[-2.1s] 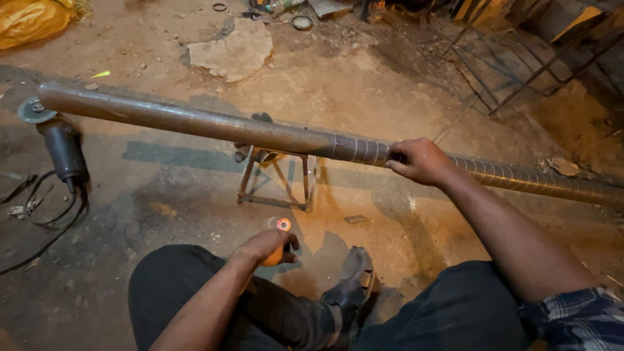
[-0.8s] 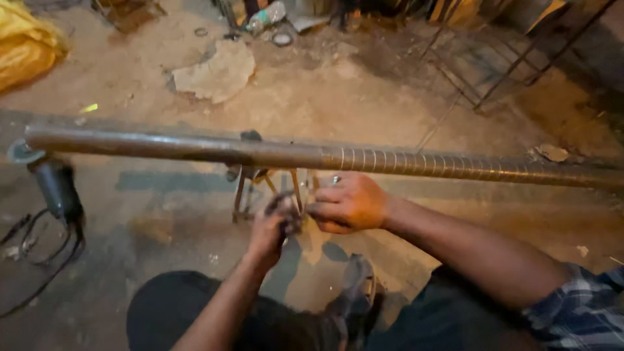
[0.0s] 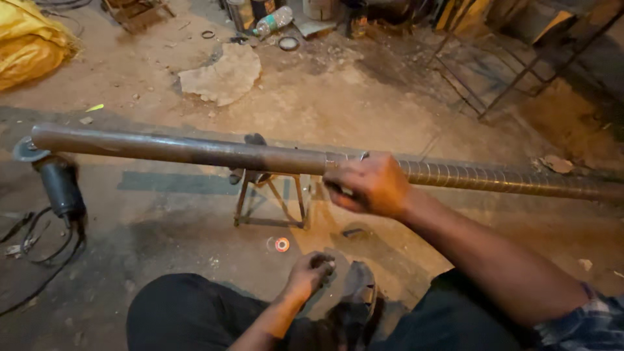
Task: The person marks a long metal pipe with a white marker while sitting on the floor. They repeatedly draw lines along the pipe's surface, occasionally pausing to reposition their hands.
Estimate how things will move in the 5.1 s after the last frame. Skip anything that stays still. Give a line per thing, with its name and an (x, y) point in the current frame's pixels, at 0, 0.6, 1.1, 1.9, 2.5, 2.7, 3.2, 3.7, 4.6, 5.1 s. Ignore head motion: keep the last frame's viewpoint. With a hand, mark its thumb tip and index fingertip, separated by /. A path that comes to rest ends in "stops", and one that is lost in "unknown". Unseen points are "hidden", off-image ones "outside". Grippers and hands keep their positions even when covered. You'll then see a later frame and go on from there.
small white chalk marker: hidden (368, 164) (367, 164) (340, 227) (327, 240) (323, 238) (322, 239) (320, 237) (391, 150) (378, 159)
left hand: (332, 264)/(333, 261) (338, 271)/(333, 262) (335, 270)/(331, 261) (334, 256)/(333, 246) (329, 250)/(329, 245) (326, 249)/(327, 245) (322, 247)/(325, 246) (316, 249)/(320, 248) (305, 241)/(307, 244) (313, 183)/(317, 144)
right hand: (337, 186)/(333, 177) (370, 167)/(369, 159) (369, 167)/(366, 159) (345, 223)/(341, 220) (330, 243)/(324, 241) (327, 242)/(322, 241) (326, 241)/(323, 237) (325, 235)/(320, 231) (394, 152)/(395, 146) (381, 159)/(381, 153)

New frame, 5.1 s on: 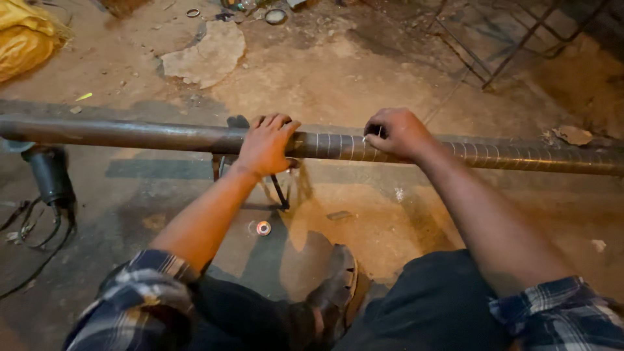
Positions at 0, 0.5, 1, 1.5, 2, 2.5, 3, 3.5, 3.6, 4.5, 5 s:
long metal pipe: (304, 145) (305, 146) (308, 145) (306, 145) (307, 144) (308, 145) (308, 146) (299, 145) (297, 145) (293, 145) (292, 145)
small white chalk marker: (366, 138) (359, 142) (364, 140) (372, 142) (374, 146) (376, 144) (363, 148) (334, 144) (328, 143) (321, 137) (320, 136)
left hand: (297, 166)/(299, 124) (300, 166)/(299, 131) (301, 165)/(301, 131) (218, 164)/(239, 109) (178, 163)/(194, 128) (180, 138)/(185, 118) (189, 152)/(195, 130) (193, 132)/(194, 122) (193, 130)/(195, 123) (198, 135)/(197, 124) (199, 134)/(199, 122)
right hand: (368, 138)/(369, 131) (363, 142)/(363, 135) (366, 140)/(367, 133) (375, 143)/(375, 136) (378, 148)/(378, 139) (380, 145)/(381, 139) (367, 149)/(367, 142) (338, 145)/(338, 139) (332, 143)/(333, 136) (323, 135)/(323, 131) (321, 134)/(323, 130)

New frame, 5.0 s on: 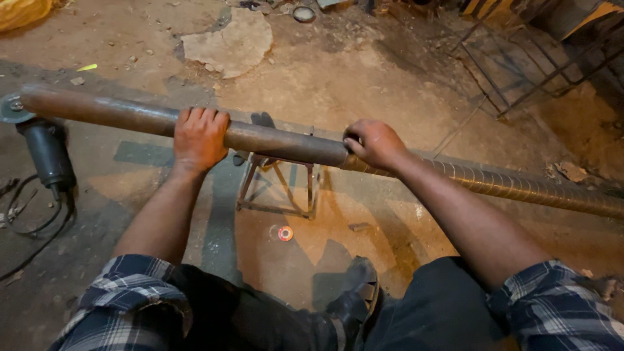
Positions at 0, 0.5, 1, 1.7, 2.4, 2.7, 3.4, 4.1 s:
left hand: (227, 128)/(230, 116) (225, 131)/(229, 117) (226, 130)/(230, 118) (225, 138)/(233, 121) (219, 148)/(229, 134) (225, 133)/(232, 121) (228, 146)/(234, 122) (227, 155)/(235, 128)

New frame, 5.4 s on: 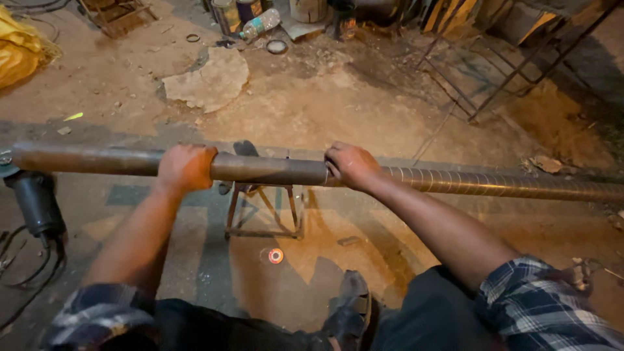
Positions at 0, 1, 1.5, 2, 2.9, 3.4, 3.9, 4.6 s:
long metal pipe: (324, 174) (323, 173) (320, 171) (334, 172) (331, 179) (335, 179) (332, 176) (327, 169)
small white chalk marker: (328, 166) hidden hidden hidden hidden hidden hidden (349, 177)
left hand: (209, 171)/(215, 158) (202, 187)/(211, 167) (237, 163)/(232, 114) (322, 175)/(324, 153) (320, 185)/(322, 171) (319, 188)/(319, 178) (318, 188)/(318, 173) (306, 176)/(307, 164)
right hand: (328, 165)/(328, 161) (327, 201)/(329, 199) (338, 208)/(338, 206) (341, 207)/(341, 207) (332, 211)/(329, 212) (329, 206)/(338, 178) (326, 202)/(344, 175) (348, 176)/(355, 177)

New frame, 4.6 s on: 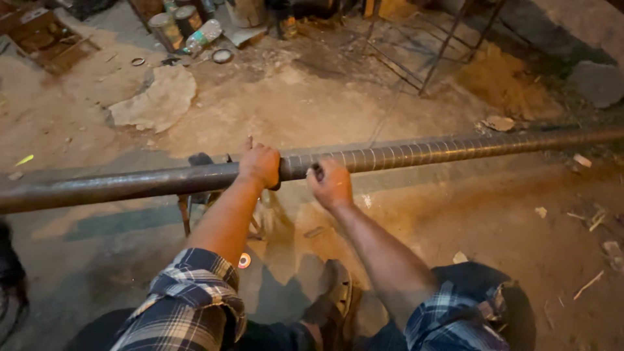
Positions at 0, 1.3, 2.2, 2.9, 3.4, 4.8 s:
left hand: (270, 178)/(270, 166) (278, 187)/(278, 171) (274, 201)/(272, 185) (279, 192)/(275, 166) (270, 191)/(267, 168) (266, 193)/(262, 167)
right hand: (309, 171)/(316, 170) (300, 203)/(298, 201) (306, 200)/(302, 198) (299, 198)/(297, 195) stops

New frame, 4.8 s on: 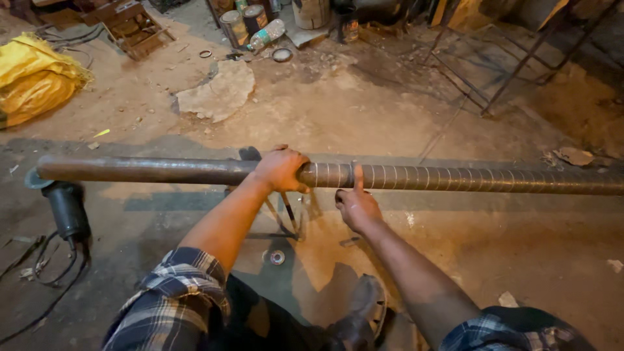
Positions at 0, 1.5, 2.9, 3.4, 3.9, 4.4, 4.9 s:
small white chalk marker: hidden (395, 158) (499, 174) stops
right hand: (339, 204)/(337, 200) (396, 160)/(397, 152) (500, 174)/(507, 169) stops

